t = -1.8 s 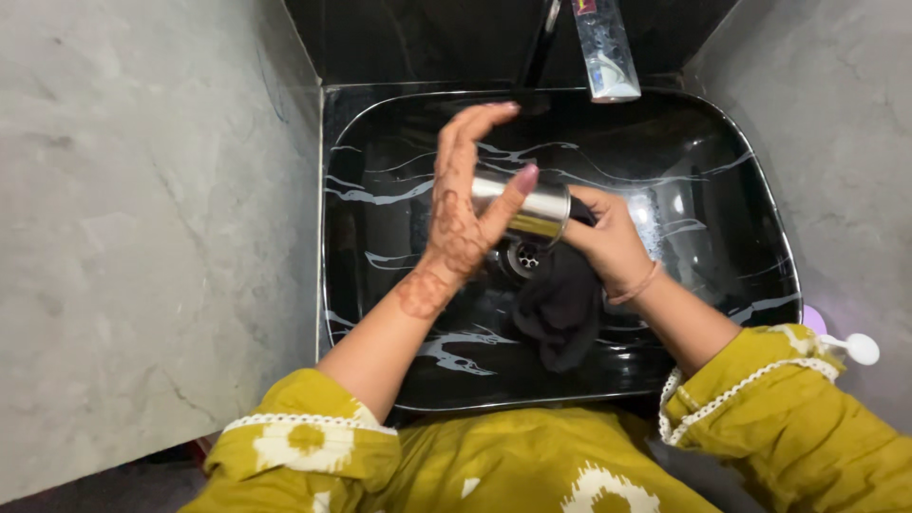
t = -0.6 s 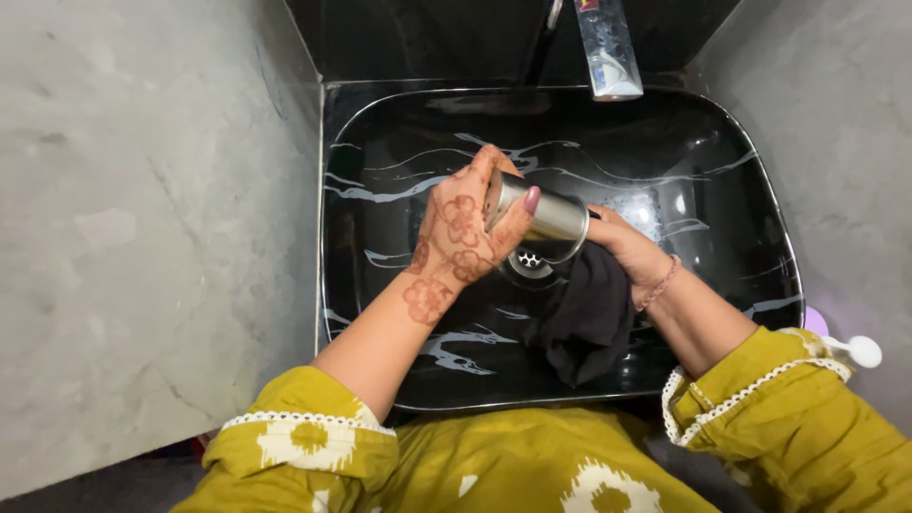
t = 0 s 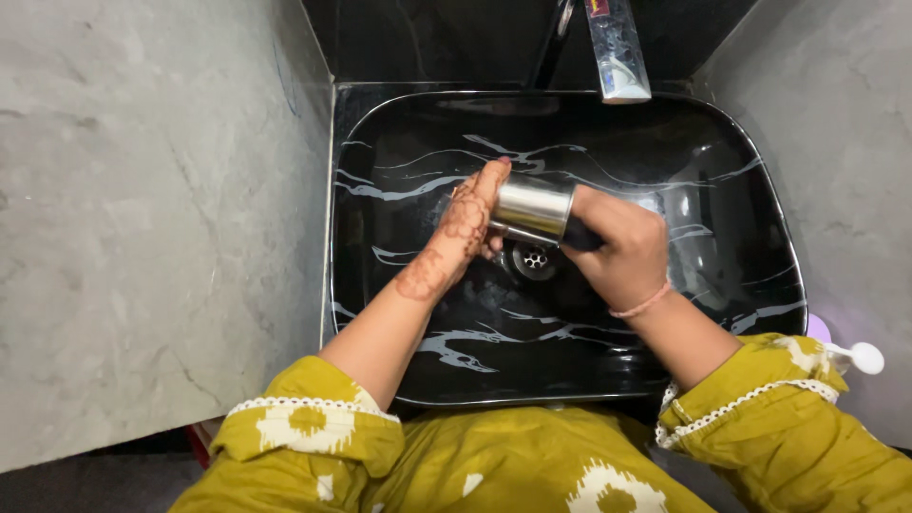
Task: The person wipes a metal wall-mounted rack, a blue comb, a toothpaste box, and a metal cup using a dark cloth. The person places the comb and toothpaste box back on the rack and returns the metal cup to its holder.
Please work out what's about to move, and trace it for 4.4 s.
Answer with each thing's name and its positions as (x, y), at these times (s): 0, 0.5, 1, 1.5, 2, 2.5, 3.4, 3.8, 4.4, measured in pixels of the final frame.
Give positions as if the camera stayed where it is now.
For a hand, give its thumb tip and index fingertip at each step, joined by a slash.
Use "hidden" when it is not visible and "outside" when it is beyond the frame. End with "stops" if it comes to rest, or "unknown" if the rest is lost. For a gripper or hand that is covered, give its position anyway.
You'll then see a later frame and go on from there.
steel cup: (532, 211) (528, 223) (522, 219) (507, 234) (535, 221) (526, 215) (538, 222) (531, 222) (517, 228)
dark cloth: (581, 237) (576, 302) (555, 301) (547, 263) (578, 308) (554, 295) (575, 310) (557, 302) (556, 258)
left hand: (505, 161)/(508, 191) (539, 188)/(545, 154) (516, 165)/(524, 183) (496, 167)/(509, 198) (527, 192)/(534, 168) (508, 170)/(517, 178) (535, 191)/(543, 175) (522, 163)/(525, 183) (502, 165)/(516, 191)
right hand: (565, 236)/(567, 197) (562, 221)/(544, 231) (549, 238)/(542, 222) (542, 265)/(542, 230) (563, 215)/(542, 222) (552, 236)/(550, 224) (562, 222)/(539, 229) (549, 234)/(542, 227) (549, 259)/(545, 228)

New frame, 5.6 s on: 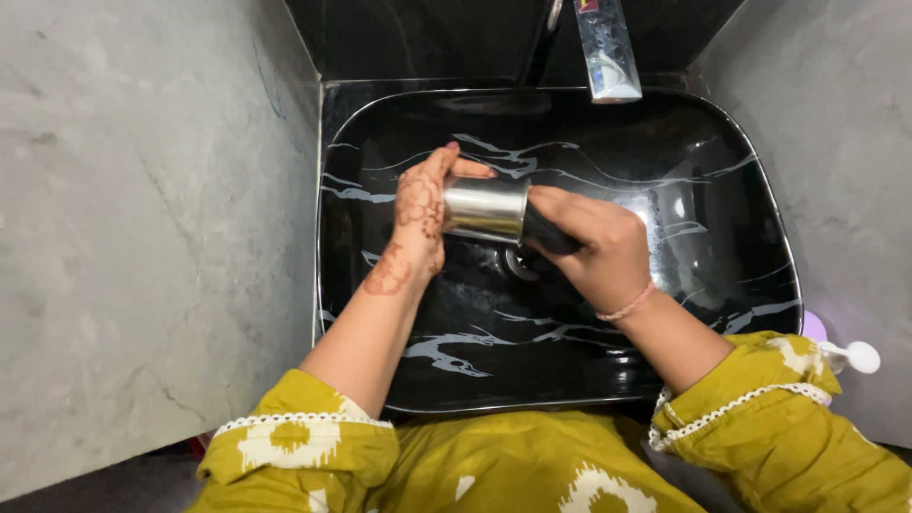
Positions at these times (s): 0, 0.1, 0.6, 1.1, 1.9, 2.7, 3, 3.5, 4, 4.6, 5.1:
steel cup: (484, 208) (477, 204) (435, 159) (444, 197) (537, 150) (535, 249) (536, 263) (534, 269) (529, 247) (463, 125) (463, 125)
dark cloth: (547, 232) (547, 220) (571, 192) (569, 232) (547, 258) (635, 189) (632, 193) (668, 200) (784, 264) (794, 13) outside
left hand: (456, 146)/(483, 172) (447, 144)/(474, 168) (386, 132)/(408, 138) (408, 121)/(435, 148) (512, 156)/(510, 126) (544, 287)/(548, 219) (526, 300)/(546, 233) (515, 295)/(542, 237) (528, 265)/(535, 205) outside outside
right hand: (530, 238)/(529, 201) (530, 233)/(533, 194) (587, 193)/(600, 154) (596, 202)/(569, 185) (562, 211)/(578, 147) (642, 148)/(671, 126) (643, 166)/(685, 105) (759, 185)/(720, 119) outside outside outside

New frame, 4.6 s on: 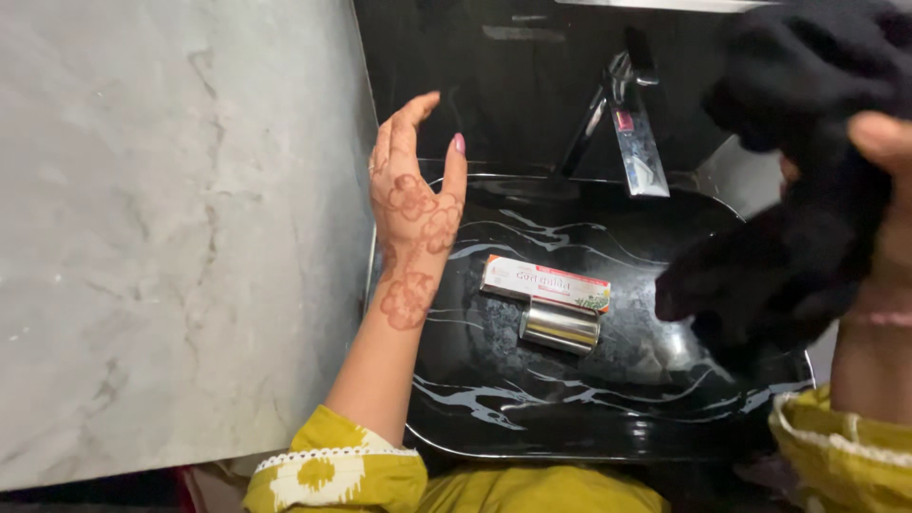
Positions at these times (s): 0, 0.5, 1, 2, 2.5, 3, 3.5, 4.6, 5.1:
dark cloth: (798, 185) (656, 11) outside outside outside outside outside outside outside
left hand: (456, 138)/(431, 95) (433, 7)/outside outside outside outside outside outside outside outside
right hand: (855, 140)/(806, 131) outside outside outside outside outside outside outside outside

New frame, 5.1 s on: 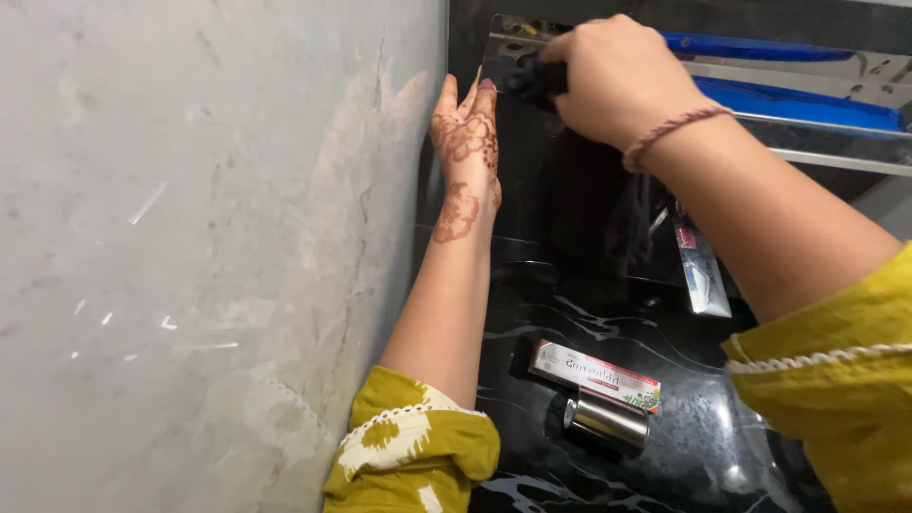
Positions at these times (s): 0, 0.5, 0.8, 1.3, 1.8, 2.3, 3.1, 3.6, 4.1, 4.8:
dark cloth: (594, 178) (556, 165) (556, 155) (549, 174) (572, 195) (591, 179) (593, 170) (590, 173) (583, 161) (580, 181)
left hand: (488, 85)/(447, 78) (490, 88)/(438, 80) (483, 85)/(447, 81) (455, 72)/(460, 87) (486, 78)/(463, 67) (492, 87)/(474, 73) (494, 112)/(478, 67) (487, 112)/(476, 63) (483, 107)/(477, 60) (488, 123)/(478, 71)
right hand: (564, 100)/(550, 56) (524, 56)/(519, 43) (512, 49)/(528, 61) (515, 83)/(500, 54) (560, 94)/(569, 91) (591, 79)/(596, 77) (596, 81)/(604, 77) (598, 96)/(597, 85) (572, 52)/(584, 41) (544, 97)/(510, 81)

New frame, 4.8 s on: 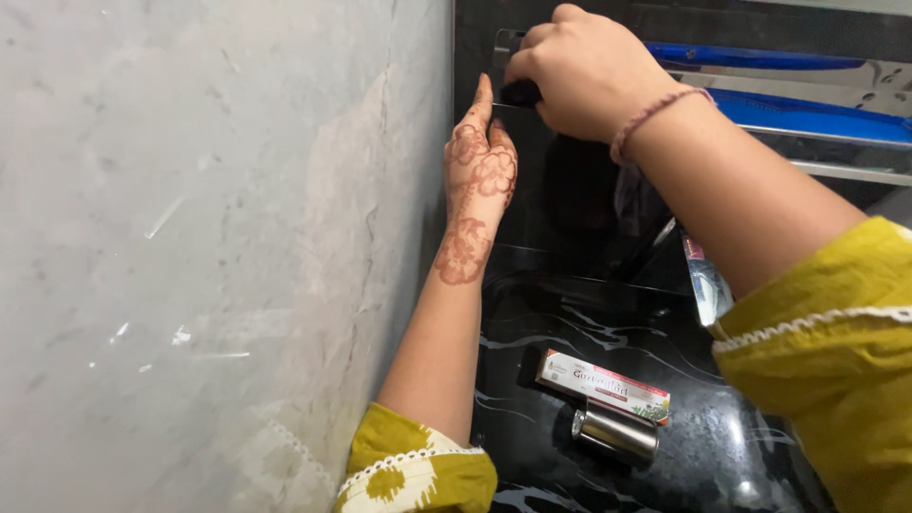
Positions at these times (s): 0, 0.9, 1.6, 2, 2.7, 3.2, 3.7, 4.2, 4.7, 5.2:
steel cup: (616, 432) (616, 432) (616, 432) (616, 432) outside outside outside (712, 237) (664, 109) (611, 53)
dark cloth: (591, 178) (615, 263) (669, 381) (705, 421) (819, 486) (832, 499) (802, 478) (805, 443) (794, 429) (794, 423)
left hand: (495, 121)/(484, 69) (498, 153)/(469, 87) (562, 295)/(543, 245) (601, 405)/(606, 372) outside/(655, 497) outside (654, 498)/(672, 417) (650, 221)/(602, 137) (650, 113)/(595, 37) (620, 47)/outside
right hand: (552, 93)/(517, 77) (610, 165)/(592, 142) (680, 342)/(662, 302) (740, 377)/(749, 358) outside/(891, 427) outside outside/(875, 412) (910, 387)/(872, 362) (889, 378)/(851, 349) (889, 374)/(857, 345)

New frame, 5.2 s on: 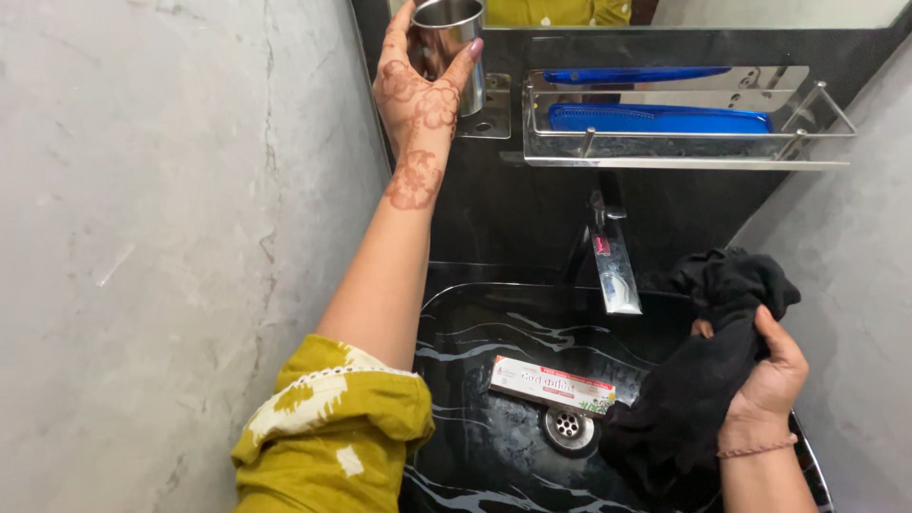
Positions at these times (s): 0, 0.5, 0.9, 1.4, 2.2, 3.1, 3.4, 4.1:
steel cup: (449, 51) (449, 58) (450, 65) (447, 86) (448, 115) (452, 132) (450, 142) (447, 165)
dark cloth: (698, 370) (699, 364) (699, 365) (694, 363) (693, 368) (689, 370) (687, 371) (693, 402)
toothpaste box: (553, 385) (553, 385) (553, 385) (553, 385) (553, 385) (553, 385) (553, 385) (550, 419)
left hand: (478, 47)/(409, 1) (478, 60)/(414, 13) (482, 74)/(417, 19) (477, 93)/(409, 43) (472, 115)/(429, 93) (472, 120)/(442, 110) (468, 106)/(460, 105) (550, 427)/(565, 372)
right hand: (764, 311)/(739, 291) (769, 306)/(748, 290) (763, 308)/(740, 291) (760, 308)/(743, 287) (754, 310)/(732, 285) (749, 312)/(733, 288) (746, 313)/(727, 291) (751, 337)/(729, 317)

